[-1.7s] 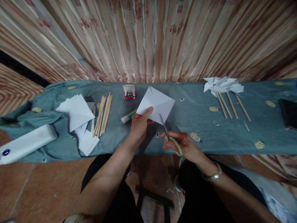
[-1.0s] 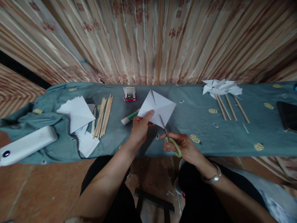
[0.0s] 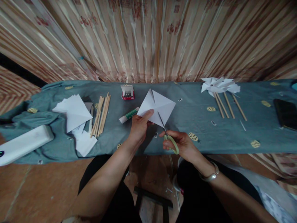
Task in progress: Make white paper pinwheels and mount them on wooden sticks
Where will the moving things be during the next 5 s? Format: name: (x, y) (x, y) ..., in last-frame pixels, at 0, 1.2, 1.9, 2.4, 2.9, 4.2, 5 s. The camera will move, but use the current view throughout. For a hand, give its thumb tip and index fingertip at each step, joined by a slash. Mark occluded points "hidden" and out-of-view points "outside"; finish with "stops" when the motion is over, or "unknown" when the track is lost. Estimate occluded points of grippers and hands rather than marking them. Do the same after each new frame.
white paper square with diagonal slits: (156, 107) (148, 103) (166, 128) (168, 117) (151, 101) (156, 104) (158, 106)
green-handled scissors: (166, 134) (170, 137) (190, 122) (194, 116) (173, 132) (170, 131) (170, 129)
left hand: (155, 110)/(153, 112) (148, 105)/(146, 104) (165, 127)/(165, 126) (173, 125)/(168, 121) (154, 108)/(150, 107) (157, 112)/(154, 111) (159, 114)/(156, 113)
right hand: (161, 145)/(160, 139) (166, 146)/(163, 144) (175, 130)/(175, 123) (175, 121)/(178, 117) (170, 139)/(161, 136) (166, 140)/(161, 136) (165, 139)/(161, 135)

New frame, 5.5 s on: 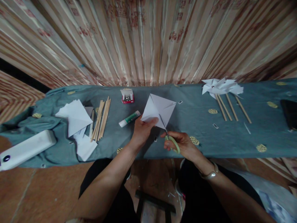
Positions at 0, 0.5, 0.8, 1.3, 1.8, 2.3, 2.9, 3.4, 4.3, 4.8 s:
white paper square with diagonal slits: (158, 111) (158, 111) (157, 111) (155, 115) (155, 125) stops
green-handled scissors: (168, 135) (167, 135) (167, 136) (186, 128) (190, 120) stops
green and white glue stick: (131, 118) (131, 118) (131, 118) (131, 118) (129, 120) (134, 118) (171, 114) (172, 111) (157, 114) (154, 116)
left hand: (159, 119)/(156, 117) (159, 119)/(156, 116) (159, 119)/(157, 116) (155, 123)/(153, 118) (134, 121)/(134, 113) (136, 124)/(137, 118) (139, 127)/(139, 121) (160, 144)/(160, 132) stops
right hand: (163, 143)/(161, 139) (162, 143)/(160, 139) (161, 146)/(160, 141) (185, 135)/(188, 127) (191, 126)/(193, 124) (159, 125)/(159, 120) (175, 110)/(171, 114) (171, 114)/(171, 114) (156, 120)/(159, 118) (153, 121)/(157, 120)

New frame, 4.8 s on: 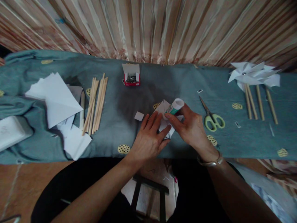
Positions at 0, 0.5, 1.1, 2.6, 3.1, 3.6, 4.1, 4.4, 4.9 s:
green and white glue stick: (174, 108) (174, 113) (178, 113) (202, 103) (194, 112) (180, 116) (178, 119) (173, 122) (139, 106)
white glue stick cap: (139, 116) (139, 116) (139, 116) (139, 116) (141, 117) (157, 118) (160, 122) (158, 126) (141, 118)
left hand: (169, 141)/(171, 126) (170, 141)/(171, 126) (170, 141)/(171, 126) (169, 140)/(172, 127) (143, 121)/(147, 113) (159, 123)/(160, 114) (164, 127)/(167, 119) (165, 129)/(168, 121) (137, 114)/(135, 102)
right hand: (167, 114)/(171, 112) (166, 120)/(170, 116) (170, 120)/(173, 115) (201, 101)/(195, 105) (197, 110)/(188, 110) (185, 118)/(184, 114) (184, 122)/(181, 118) (178, 123)/(175, 122) (184, 129)/(177, 126)

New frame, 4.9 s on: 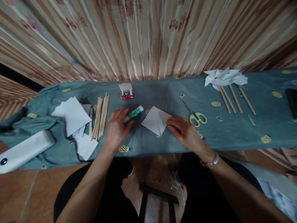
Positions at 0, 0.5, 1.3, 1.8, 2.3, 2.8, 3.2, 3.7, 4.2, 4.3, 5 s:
white paper square with diagonal slits: (156, 121) (158, 119) (160, 126) (162, 125) (162, 125) (165, 128) stops
white glue stick cap: (136, 122) (126, 119) stops
left hand: (132, 120)/(130, 111) (156, 134)/(157, 132) (160, 140)/(161, 135) (159, 135)/(161, 133) (161, 137)/(162, 137) (160, 142)/(162, 141) (161, 146)/(166, 141) (163, 146)/(167, 137) (162, 147)/(169, 139) stops
right hand: (170, 127)/(165, 125) (171, 130)/(166, 127) (164, 137)/(163, 138) (167, 134)/(166, 132) (169, 144)/(165, 134) (171, 143)/(165, 142) (171, 141)/(167, 142) (170, 138)/(171, 141) stops

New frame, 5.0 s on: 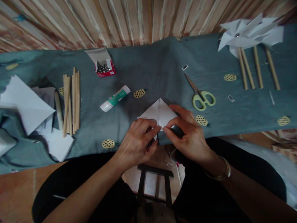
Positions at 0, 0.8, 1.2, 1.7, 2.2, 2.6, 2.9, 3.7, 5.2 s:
white paper square with diagonal slits: (159, 116) (159, 117) (159, 117) (160, 117) (160, 117) (160, 117) (159, 117) (158, 117) (149, 119)
left hand: (156, 139)/(163, 130) (155, 138)/(162, 127) (154, 139)/(162, 128) (154, 139)/(160, 130) (154, 139)/(161, 129) (154, 139)/(162, 130) (154, 140)/(162, 129) (155, 138)/(160, 131) (151, 137)/(156, 133)
right hand: (166, 128)/(167, 130) (164, 130)/(166, 130) (164, 135)/(163, 137) (164, 127)/(165, 130) (163, 126)/(166, 129) (163, 126)/(165, 129) (164, 126)/(161, 124) (170, 131)/(158, 125) (165, 137)/(159, 126)

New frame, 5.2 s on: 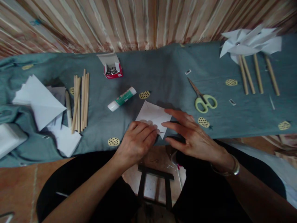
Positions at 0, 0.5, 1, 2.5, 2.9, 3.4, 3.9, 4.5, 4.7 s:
left hand: (155, 136)/(160, 133) (151, 137)/(155, 134) (154, 144)/(158, 141) (156, 147)/(161, 137) (158, 150)/(161, 142) stops
right hand: (168, 136)/(163, 126) (167, 140)/(159, 135) (166, 135)/(164, 137) (163, 132)/(162, 135) (162, 130)/(162, 134) (162, 129)/(161, 133) (162, 129)/(161, 133) (161, 129)/(160, 132) (162, 132)/(154, 132)

